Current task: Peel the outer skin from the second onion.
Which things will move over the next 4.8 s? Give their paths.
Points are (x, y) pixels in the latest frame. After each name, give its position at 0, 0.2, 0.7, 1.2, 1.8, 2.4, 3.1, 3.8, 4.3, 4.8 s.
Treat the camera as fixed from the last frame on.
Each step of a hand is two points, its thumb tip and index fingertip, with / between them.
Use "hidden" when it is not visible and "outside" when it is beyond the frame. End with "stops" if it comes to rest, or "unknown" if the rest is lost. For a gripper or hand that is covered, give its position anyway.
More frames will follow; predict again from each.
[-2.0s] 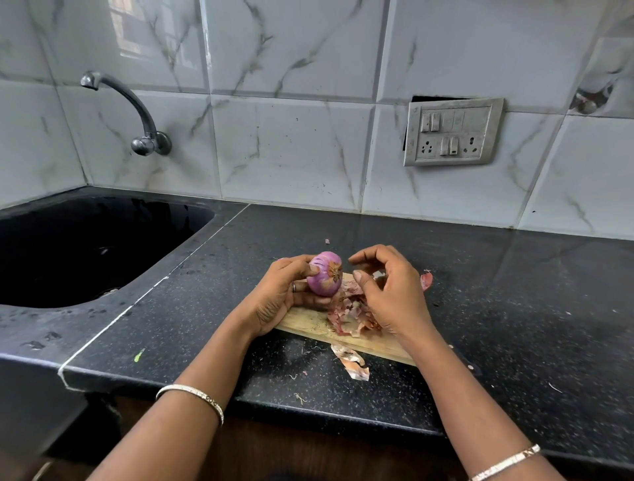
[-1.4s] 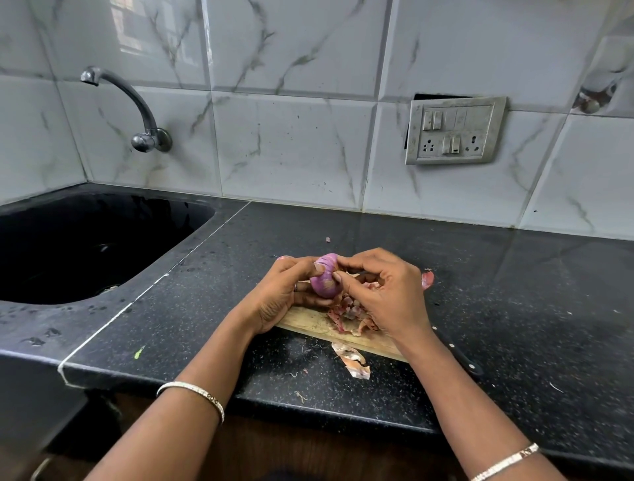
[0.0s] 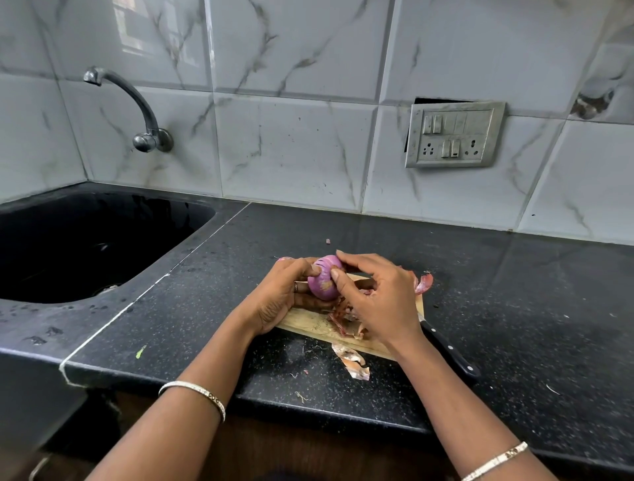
right hand: (336, 270)/(340, 252) (339, 270)/(342, 253) (348, 271)/(344, 258) (371, 260)/(360, 274) (340, 266)/(341, 259) (349, 270)/(344, 256) (342, 274)/(343, 259) (351, 274)/(344, 258) stops

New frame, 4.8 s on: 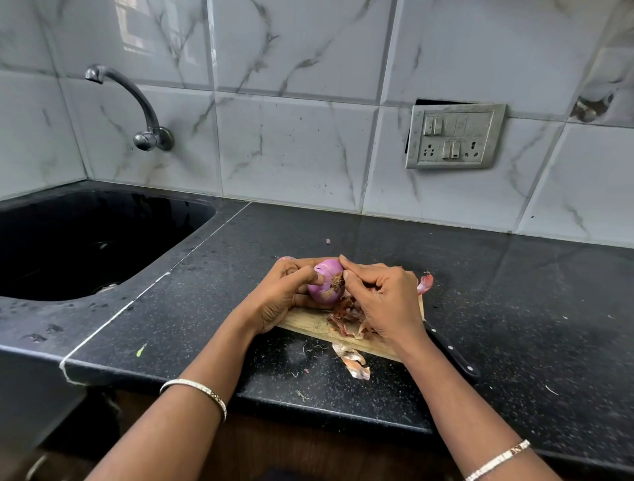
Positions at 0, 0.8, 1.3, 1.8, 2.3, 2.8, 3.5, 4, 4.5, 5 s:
left hand: (323, 279)/(345, 266) (321, 281)/(344, 267) (320, 279)/(340, 268) (319, 279)/(342, 265) (318, 278)/(341, 267) (315, 273)/(339, 266) (316, 275)/(339, 267) (319, 273)/(339, 270) (323, 269)/(339, 265) (326, 263)/(339, 266)
right hand: (349, 272)/(344, 260) (341, 273)/(341, 259) (337, 271)/(339, 256) (340, 272)/(340, 260) (341, 273)/(338, 256) (336, 281)/(336, 276) (340, 287)/(338, 283) (325, 279)/(337, 269) (325, 285)/(340, 269) (345, 275)/(337, 279)

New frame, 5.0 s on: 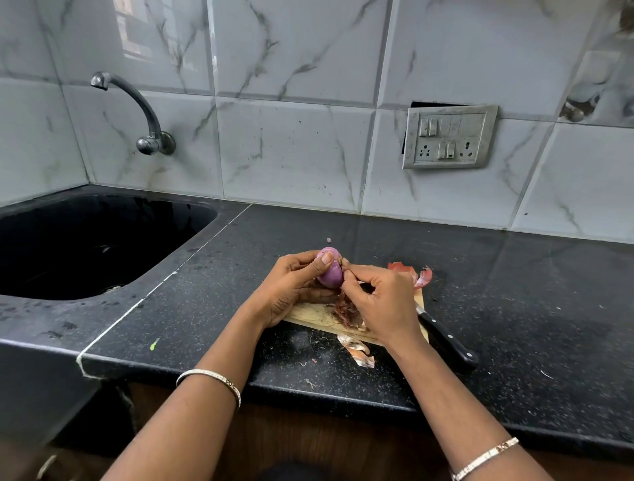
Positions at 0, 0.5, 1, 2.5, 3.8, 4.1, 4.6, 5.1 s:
peeled purple onion: (330, 269) (331, 270) (324, 274) (332, 280) (328, 276) (328, 277) stops
left hand: (330, 258)/(342, 261) (334, 259)/(342, 259) (316, 266)/(336, 270) (332, 277)/(343, 261) (323, 274)/(342, 260) (325, 275)/(342, 261) stops
right hand: (348, 270)/(340, 273) (352, 266)/(345, 265) (341, 268)/(342, 259) (351, 270)/(345, 260) (344, 273)/(341, 269) (345, 273)/(343, 265) (344, 271)/(344, 269) (351, 273)/(345, 271)

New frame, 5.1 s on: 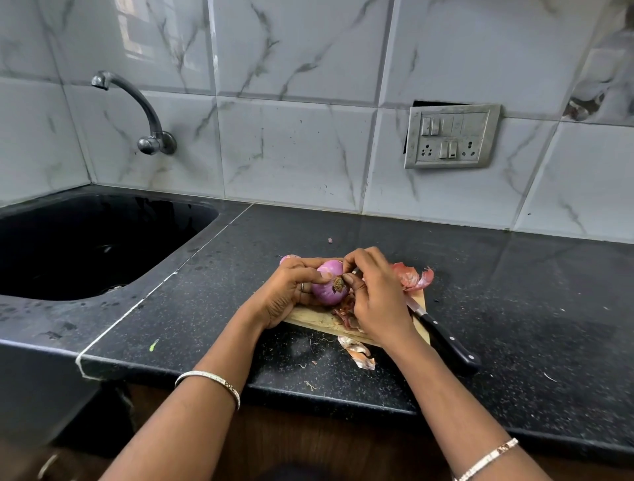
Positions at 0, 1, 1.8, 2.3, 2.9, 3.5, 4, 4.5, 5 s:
left hand: (328, 279)/(346, 267) (330, 281)/(344, 262) (330, 285)/(339, 263) (329, 261)/(342, 258) (328, 255)/(344, 250) (328, 254)/(345, 252) (330, 260)/(345, 262) (327, 258)/(342, 257) (326, 256)/(343, 261)
right hand: (352, 274)/(345, 272) (349, 265)/(345, 256) (380, 275)/(372, 259) (347, 269)/(345, 257) (349, 270)/(348, 262) (338, 273)/(352, 267) (335, 280)/(345, 263) (338, 279)/(345, 259) (343, 283)/(343, 261)

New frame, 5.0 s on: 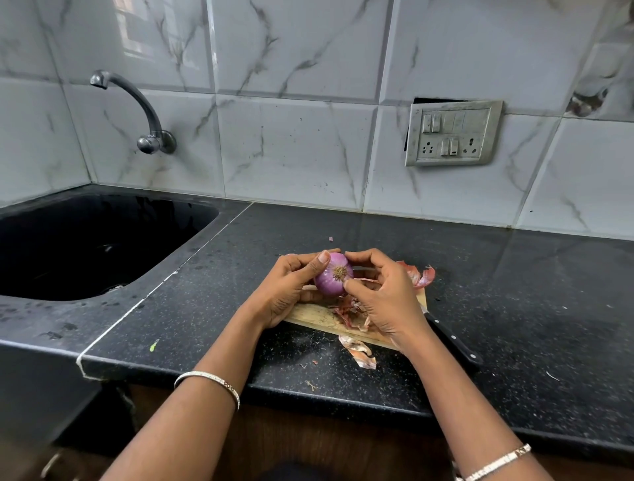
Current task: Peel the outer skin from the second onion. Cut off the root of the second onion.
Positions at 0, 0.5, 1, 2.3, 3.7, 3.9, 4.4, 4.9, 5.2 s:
peeled purple onion: (334, 274) (334, 276) (336, 279) (321, 283) (320, 279) (320, 279) (319, 280) (319, 278) (322, 272)
black-handled kitchen knife: (432, 321) (432, 321) (432, 321) (391, 285) (338, 276) (340, 274) (340, 274) (345, 278) (361, 286)
left hand: (327, 255)/(343, 260) (330, 260)/(345, 261) (335, 263)/(341, 258) (340, 308)/(319, 265) (334, 299)/(317, 265) (333, 301)/(317, 267) (333, 302)/(318, 268) (333, 297)/(316, 264) (334, 291)/(316, 257)
right hand: (344, 282)/(344, 260) (339, 276)/(344, 261) (360, 268)/(354, 260) (385, 297)/(387, 283) (337, 295)/(336, 281) (341, 298)/(340, 283) (346, 301)/(341, 283) (352, 304)/(346, 278) (370, 299)/(360, 293)

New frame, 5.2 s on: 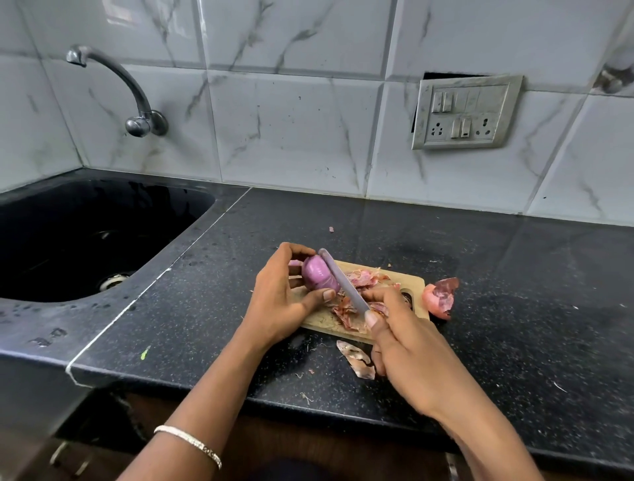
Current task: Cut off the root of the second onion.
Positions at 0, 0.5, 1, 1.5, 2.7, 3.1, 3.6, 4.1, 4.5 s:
peeled purple onion: (320, 274) (316, 251) (309, 262) (306, 267) (302, 263) (300, 261) (299, 259) (298, 263) (298, 265)
black-handled kitchen knife: (360, 303) (374, 268) (331, 263) (324, 266) (326, 291) (327, 287) (321, 286) (328, 289) (325, 276)
left hand: (332, 293)/(313, 257) (302, 234)/(331, 234) (303, 235)/(319, 245) (302, 240)/(321, 249) (291, 243)/(306, 245) (285, 242)/(299, 246) (282, 239)/(308, 246) (282, 243)/(298, 245) (287, 241)/(307, 252)
right hand: (369, 309)/(359, 302) (370, 260)/(362, 232) (332, 261)/(326, 222) (327, 265)/(319, 227) (319, 270)/(314, 238) (316, 267)/(313, 236) (313, 266)/(310, 241) (316, 263)/(310, 237) (321, 261)/(308, 234)

